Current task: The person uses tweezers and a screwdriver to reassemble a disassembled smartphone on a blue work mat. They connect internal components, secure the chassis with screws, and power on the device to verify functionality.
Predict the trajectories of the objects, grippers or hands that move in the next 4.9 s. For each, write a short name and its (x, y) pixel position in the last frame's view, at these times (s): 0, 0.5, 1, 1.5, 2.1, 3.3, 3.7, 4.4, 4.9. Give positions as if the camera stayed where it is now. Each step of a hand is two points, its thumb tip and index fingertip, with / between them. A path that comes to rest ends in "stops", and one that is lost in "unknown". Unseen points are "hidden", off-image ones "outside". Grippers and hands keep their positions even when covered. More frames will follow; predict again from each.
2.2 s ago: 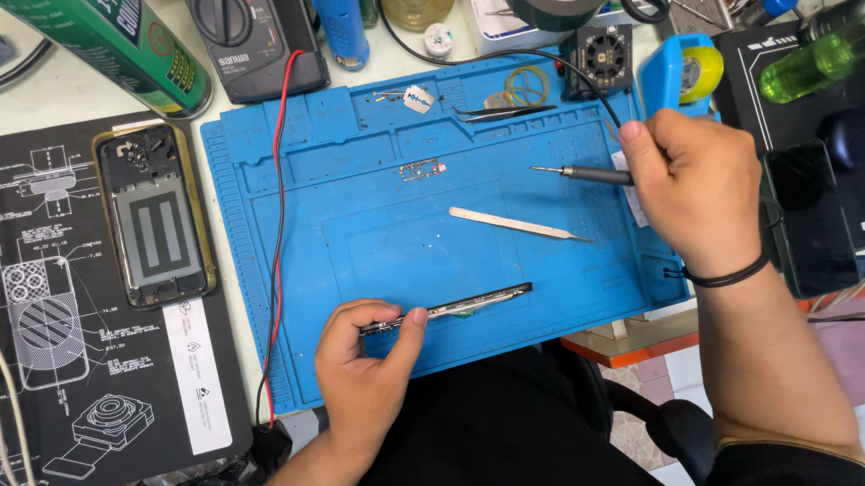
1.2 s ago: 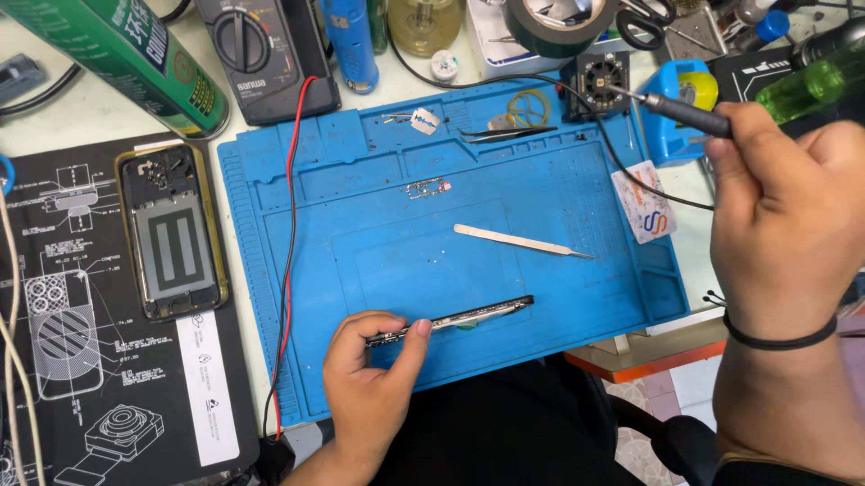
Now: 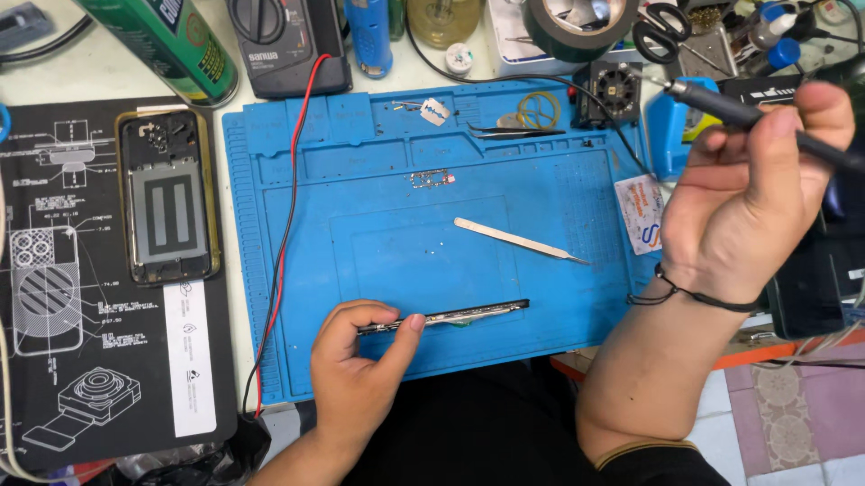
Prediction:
black OPPO smartphone: (443, 316) (439, 321) (422, 321) (420, 318) (422, 316) (452, 317) stops
black-handled soldering iron: (770, 127) (519, 303) (489, 308) (481, 303) (481, 303) (574, 304) (571, 339) (571, 364) (561, 378)
left hand: (417, 321)/(393, 314) (415, 325)/(387, 325) (415, 329)/(386, 327) (417, 329)/(385, 328) (414, 333)/(390, 327) (418, 342)/(427, 338) (423, 351)/(432, 343) stops
right hand: (821, 119)/(789, 110) (468, 318)/(482, 281) (434, 326)/(452, 290) (431, 324)/(450, 291) (430, 325)/(448, 283) (589, 314)/(575, 298) (549, 336)/(563, 315) (533, 364)/(543, 342) (513, 373)/(519, 362)

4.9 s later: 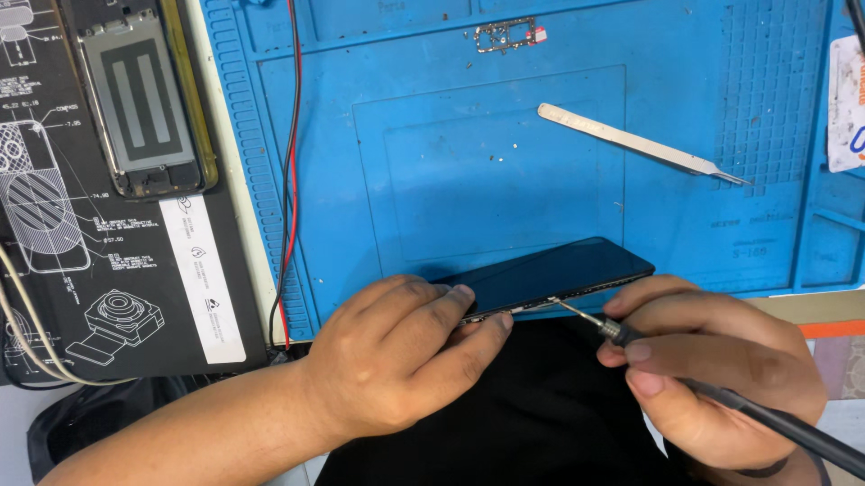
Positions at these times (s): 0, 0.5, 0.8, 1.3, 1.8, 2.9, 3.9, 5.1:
black OPPO smartphone: (538, 281) (528, 282) (529, 281) (533, 277) (534, 277) (534, 278) (523, 276) (493, 205)
black-handled soldering iron: (716, 389) (717, 386) (687, 394) (682, 393) (679, 393) (681, 393) (793, 372) (655, 318)
left hand: (486, 320)/(501, 314) (478, 321)/(498, 316) (478, 319)/(495, 314) (482, 319)/(499, 311) (482, 317)/(497, 314) (484, 320)/(496, 316) (479, 316)/(465, 292) (502, 239)/(514, 198)
right hand: (628, 363)/(640, 348) (612, 353)/(647, 329) (584, 352)/(616, 347) (578, 355)/(618, 331) (575, 354)/(615, 331) (578, 356)/(622, 335) (716, 335)/(742, 307) (534, 309)/(595, 218)

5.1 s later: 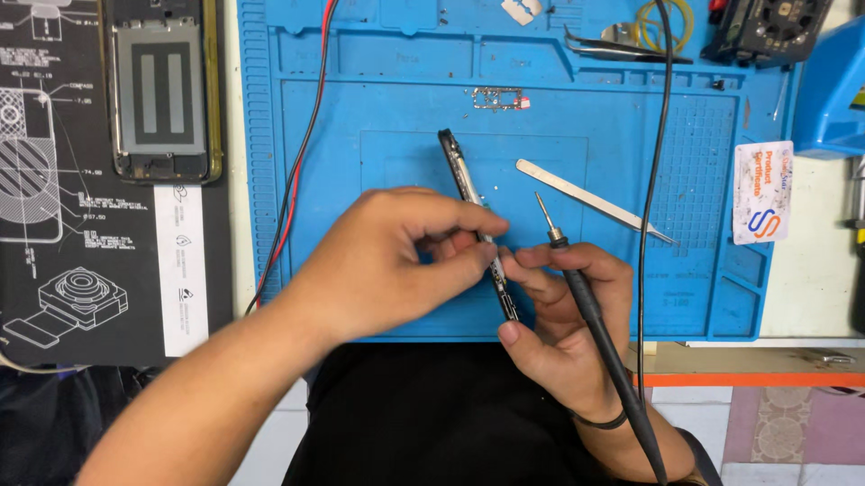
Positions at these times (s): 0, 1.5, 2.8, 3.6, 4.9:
black OPPO smartphone: (480, 232) (499, 224) stops
black-handled soldering iron: (601, 340) (652, 344) (644, 347) (644, 349) (668, 359)
left hand: (486, 260)/(499, 228) (506, 255)/(511, 234) stops
right hand: (503, 327)/(560, 254) (576, 307)/(594, 297) (574, 304)/(588, 301) (570, 302)/(585, 293) (590, 304)/(595, 293)

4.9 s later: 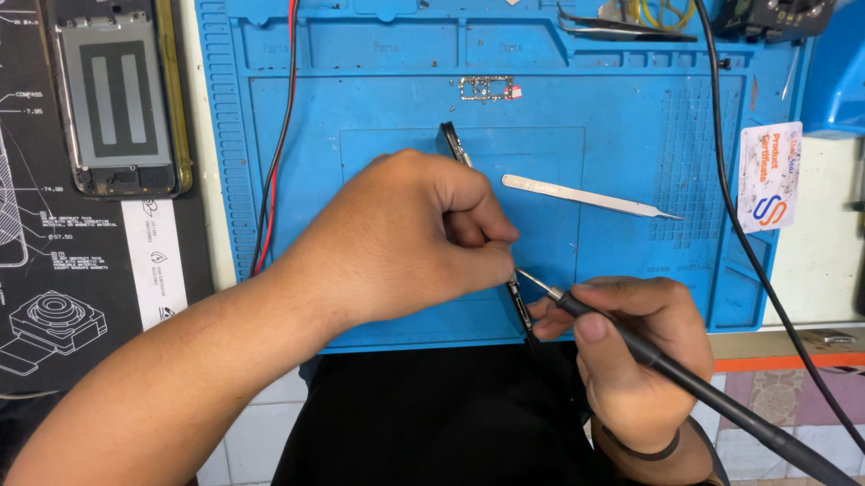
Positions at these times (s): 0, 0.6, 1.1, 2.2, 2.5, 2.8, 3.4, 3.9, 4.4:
black OPPO smartphone: (492, 232) (430, 261) (392, 257) (359, 307) (430, 303) (477, 286) (409, 262) (443, 299) (450, 288)
black-handled soldering iron: (683, 379) outside outside outside outside outside outside outside hidden
left hand: (508, 265)/(500, 250) (427, 266)/(382, 211) (392, 277)/(362, 227) (361, 348)/(295, 314) (404, 356)/(369, 364) (431, 334)/(414, 344) (336, 287)/(461, 244) (347, 347)/(494, 305) (365, 323)/(491, 308)
right hand: (594, 311)/(599, 298) outside outside outside outside (503, 323)/(481, 227) (454, 319)/(448, 277) (487, 297)/(492, 278) (491, 285)/(508, 258)

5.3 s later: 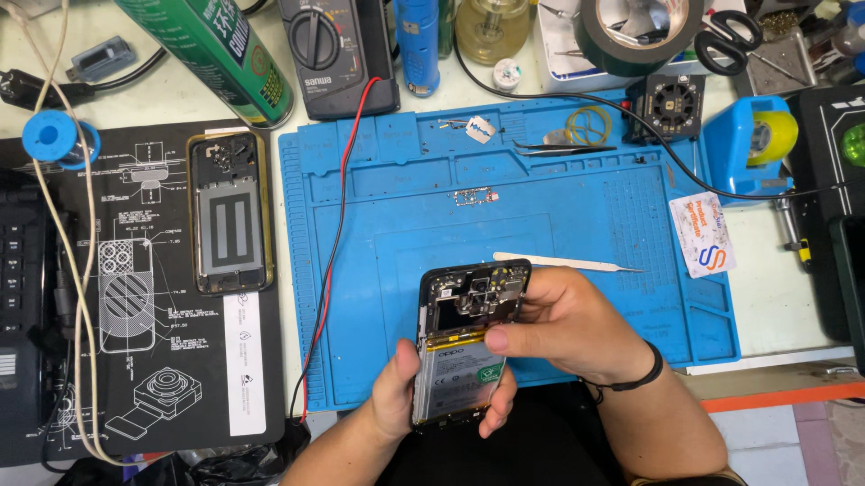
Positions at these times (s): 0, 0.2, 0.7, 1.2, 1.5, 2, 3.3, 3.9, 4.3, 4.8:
black OPPO smartphone: (466, 344) (470, 347) (460, 284) (461, 281) (461, 282) (461, 281) (428, 292) (428, 300) (449, 303) (468, 291)
left hand: (394, 341)/(509, 353) (399, 344)/(512, 359) (490, 366)/(468, 273) (521, 362)/(474, 278) (521, 358)/(474, 280) (521, 352)/(463, 267) (484, 361)/(435, 296) (480, 368)/(415, 280) (507, 367)/(456, 302) (512, 365)/(436, 267)
right hand: (498, 338)/(467, 312) (500, 337)/(475, 311) (506, 318)/(505, 263) (502, 321)/(501, 290) (503, 319)/(501, 290) (505, 319)/(503, 292) (484, 346)/(484, 322) (490, 355)/(488, 332) (500, 351)/(503, 325) (515, 336)/(518, 313)

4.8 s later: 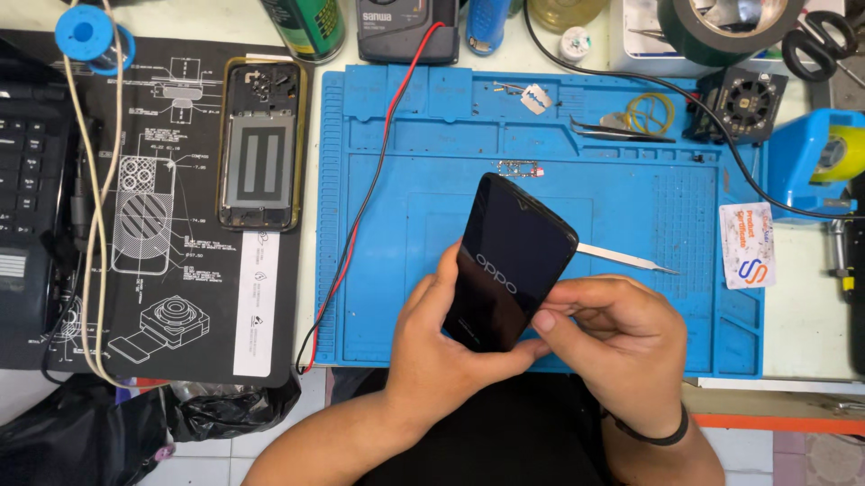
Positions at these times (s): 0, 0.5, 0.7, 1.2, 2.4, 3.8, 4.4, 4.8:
black OPPO smartphone: (506, 265) (520, 235) (515, 236) (503, 239) (495, 236) (458, 228) (413, 220) (411, 219)
straight silver tweezers: (604, 254) (604, 254) (604, 254) (604, 254) (604, 254) (601, 255) (673, 229) (673, 229)
left hand: (543, 346)/(479, 233) (522, 350)/(467, 220) (484, 328)/(469, 227) (469, 312)/(463, 229) (470, 312)/(460, 228) (454, 291)/(448, 241) (425, 278)/(413, 235) (423, 278)/(410, 232)
right hand: (545, 318)/(554, 296) (539, 302)/(566, 212) (544, 299)/(561, 210) (531, 301)/(545, 214) (507, 333)/(535, 223) (612, 273)/(610, 250) (541, 297)/(542, 235) (500, 322)/(501, 237)

